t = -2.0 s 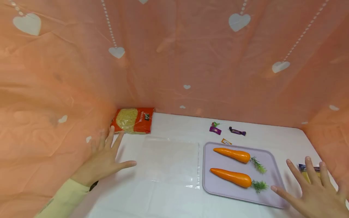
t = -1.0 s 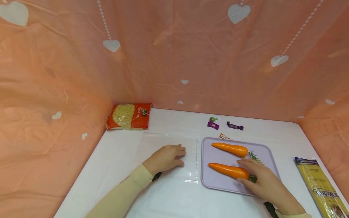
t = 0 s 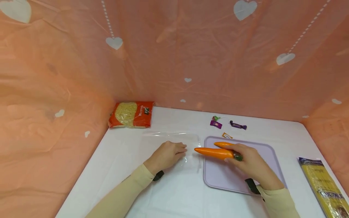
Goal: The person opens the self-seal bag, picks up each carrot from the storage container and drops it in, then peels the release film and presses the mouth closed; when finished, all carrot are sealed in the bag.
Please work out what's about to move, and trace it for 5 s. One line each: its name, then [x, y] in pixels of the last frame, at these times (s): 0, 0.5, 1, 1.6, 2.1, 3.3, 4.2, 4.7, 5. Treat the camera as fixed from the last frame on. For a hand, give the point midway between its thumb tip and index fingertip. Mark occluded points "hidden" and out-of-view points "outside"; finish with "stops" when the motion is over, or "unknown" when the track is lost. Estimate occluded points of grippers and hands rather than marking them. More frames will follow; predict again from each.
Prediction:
orange carrot with green top: [218, 154] [212, 155] [197, 151] [187, 155] [183, 156] [190, 154] stops
orange carrot with green top: [226, 145] [226, 145] [226, 145] [226, 145] [226, 145] [237, 147] [228, 144] [214, 148] [208, 144]
right hand: [223, 154] [214, 155] [199, 151] [188, 155] [184, 155] [242, 147] [234, 147] [220, 149] [214, 146]

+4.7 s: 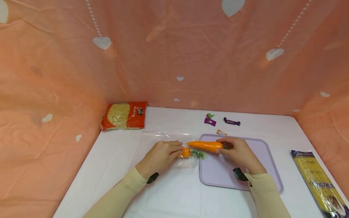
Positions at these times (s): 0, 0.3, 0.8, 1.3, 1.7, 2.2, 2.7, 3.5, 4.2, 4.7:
orange carrot with green top: [183, 153] [183, 153] [183, 153] [183, 153] [183, 153] [183, 153] [183, 153] [183, 153] [181, 158] [175, 155]
orange carrot with green top: [208, 147] [202, 143] [189, 143] [184, 144] [184, 144] [182, 148] [182, 148] [182, 148] [174, 147] [171, 147]
clear self-seal plastic bag: [166, 151] [166, 151] [166, 151] [166, 151] [165, 151] [165, 152] [166, 155] [169, 153] [176, 158] [178, 148]
left hand: [182, 151] [182, 150] [182, 150] [183, 150] [182, 150] [182, 151] [183, 149] [187, 137] [168, 126] [159, 124]
right hand: [215, 147] [209, 144] [193, 143] [184, 145] [183, 145] [180, 173] [174, 175] [181, 167] [200, 145] [200, 132]

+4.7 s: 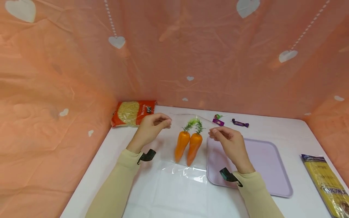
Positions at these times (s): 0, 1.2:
clear self-seal plastic bag: [188, 147] [189, 136]

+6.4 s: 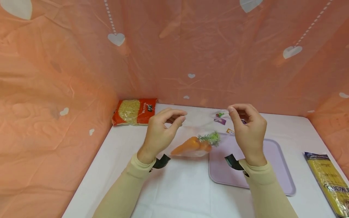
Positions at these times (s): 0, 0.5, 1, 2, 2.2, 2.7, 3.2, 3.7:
thin clear release film strip: [210, 114] [228, 116] [246, 134] [263, 135] [270, 145] [258, 165] [264, 161] [264, 161]
right hand: [228, 108] [252, 114] [269, 121] [291, 125] [287, 128] [260, 143] [262, 137] [217, 124]

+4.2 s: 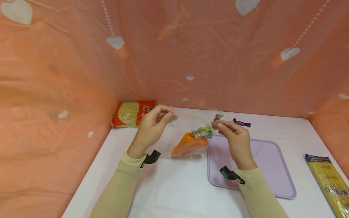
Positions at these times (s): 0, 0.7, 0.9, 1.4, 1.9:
clear self-seal plastic bag: [191, 134] [190, 138] [189, 138] [187, 141] [187, 141]
left hand: [172, 115] [170, 120] [168, 120] [164, 120] [162, 121]
right hand: [215, 123] [215, 121] [214, 122] [217, 126] [219, 132]

